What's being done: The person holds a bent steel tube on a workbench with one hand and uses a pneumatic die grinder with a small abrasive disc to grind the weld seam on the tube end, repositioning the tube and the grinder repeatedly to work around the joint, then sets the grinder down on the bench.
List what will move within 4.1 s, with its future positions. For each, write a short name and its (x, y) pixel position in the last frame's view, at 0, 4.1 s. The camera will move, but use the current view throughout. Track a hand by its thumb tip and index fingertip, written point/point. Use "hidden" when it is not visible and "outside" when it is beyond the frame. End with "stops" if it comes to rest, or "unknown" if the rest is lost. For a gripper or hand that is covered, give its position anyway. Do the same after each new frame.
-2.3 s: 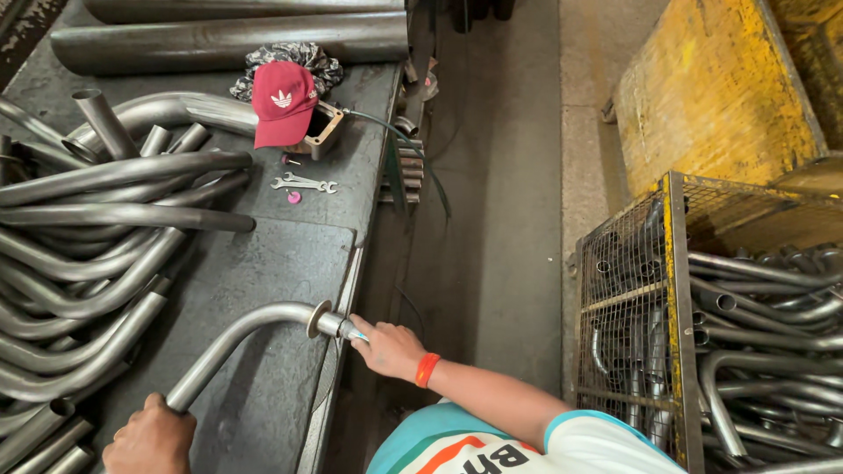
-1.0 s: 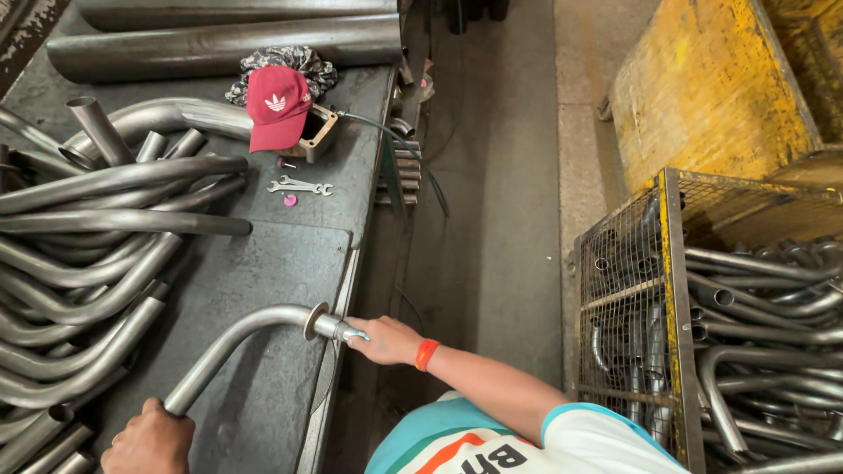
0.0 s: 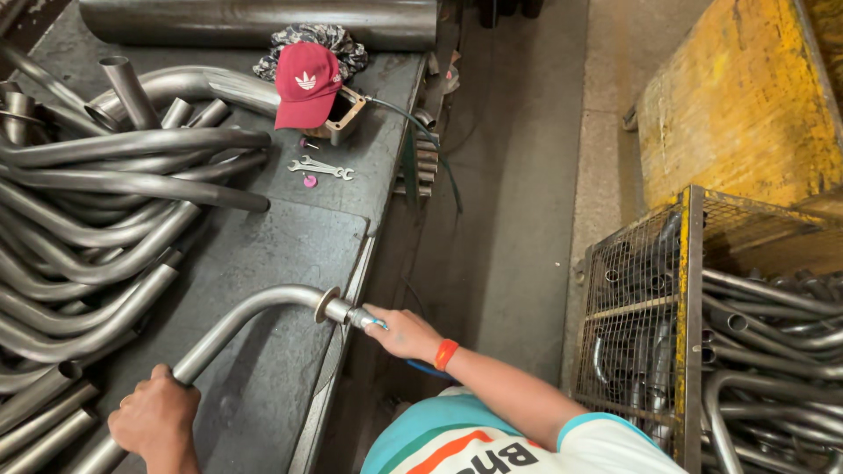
bent steel tube with flange: (203, 353) (188, 343)
pneumatic die grinder: (370, 321) (296, 270)
left hand: (169, 390)/(165, 393) (172, 375)/(152, 366)
right hand: (366, 334)/(363, 309) (328, 290)/(327, 271)

